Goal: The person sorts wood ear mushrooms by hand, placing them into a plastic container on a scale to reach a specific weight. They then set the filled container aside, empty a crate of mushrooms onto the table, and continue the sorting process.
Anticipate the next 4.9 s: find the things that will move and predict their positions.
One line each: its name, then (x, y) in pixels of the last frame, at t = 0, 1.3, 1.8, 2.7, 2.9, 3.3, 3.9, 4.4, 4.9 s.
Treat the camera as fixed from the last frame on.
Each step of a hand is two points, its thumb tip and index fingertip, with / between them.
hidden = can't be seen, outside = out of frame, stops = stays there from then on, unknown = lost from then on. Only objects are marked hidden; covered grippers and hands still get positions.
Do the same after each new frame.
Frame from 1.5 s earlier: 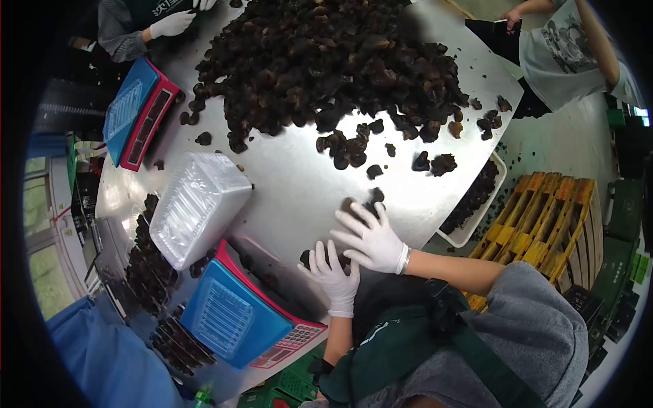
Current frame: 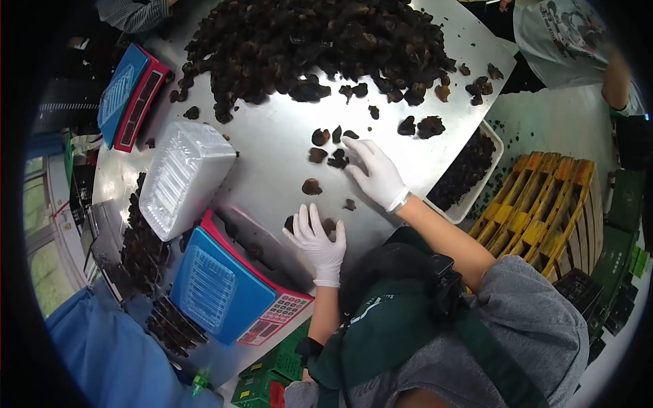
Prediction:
black wood ear mushroom: hidden hidden hidden hidden hidden hidden (399, 113) (399, 113) (423, 116)
ruffled dark wood ear mushroom: (338, 159) (331, 181) (331, 181) (331, 181) (331, 181) (331, 181) hidden hidden hidden
bunch of dark wood ear mushrooms: hidden hidden hidden (365, 67) (384, 77) (357, 123) (329, 164) (335, 183) (335, 183)
left hand: (338, 224)/(311, 206) (298, 171)/(284, 150) (294, 182)/(278, 160) (330, 148)/(322, 116) (321, 162)/(307, 134) (321, 193)/(308, 170) (307, 235)/(284, 222) (310, 241)/(283, 229) (311, 238)/(283, 228)
right hand: (353, 173)/(349, 145) (376, 155)/(368, 136) (329, 129)/(326, 124) (362, 62)/(357, 40) (394, 76)/(400, 52) (370, 134)/(378, 107) (340, 203)/(333, 175) (316, 138)/(316, 129) (385, 122)/(385, 118)

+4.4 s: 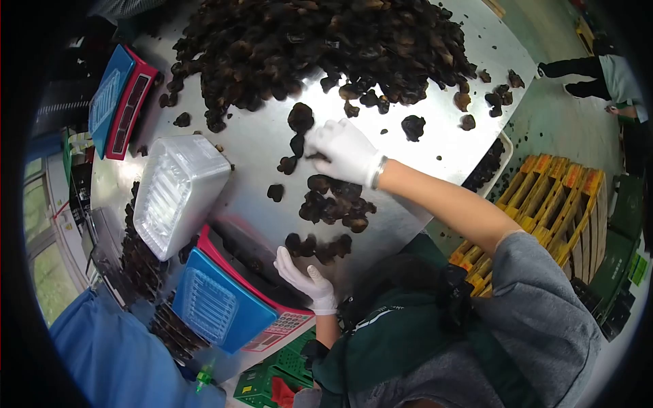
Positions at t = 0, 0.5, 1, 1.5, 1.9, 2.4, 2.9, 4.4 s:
large round dark wood ear mushroom: (300, 117) (300, 117) (300, 117) (306, 116) (301, 145) (297, 180) stops
black wood ear mushroom: (413, 128) (441, 135) hidden hidden hidden hidden hidden hidden
left hand: (312, 265)/(283, 250) (313, 261)/(284, 248) (302, 241)/(273, 228) (321, 135)/(317, 110) (336, 194)/(324, 175) (357, 131)/(346, 85) (331, 137)/(330, 109) (319, 269)/(287, 258)
right hand: (319, 154)/(318, 144) (396, 135)/(396, 130) (395, 164)/(398, 139) (409, 150)/(414, 121) (420, 72)/(442, 39) (386, 130)/(389, 100) (420, 83)/(419, 66) (406, 115)/(407, 113)

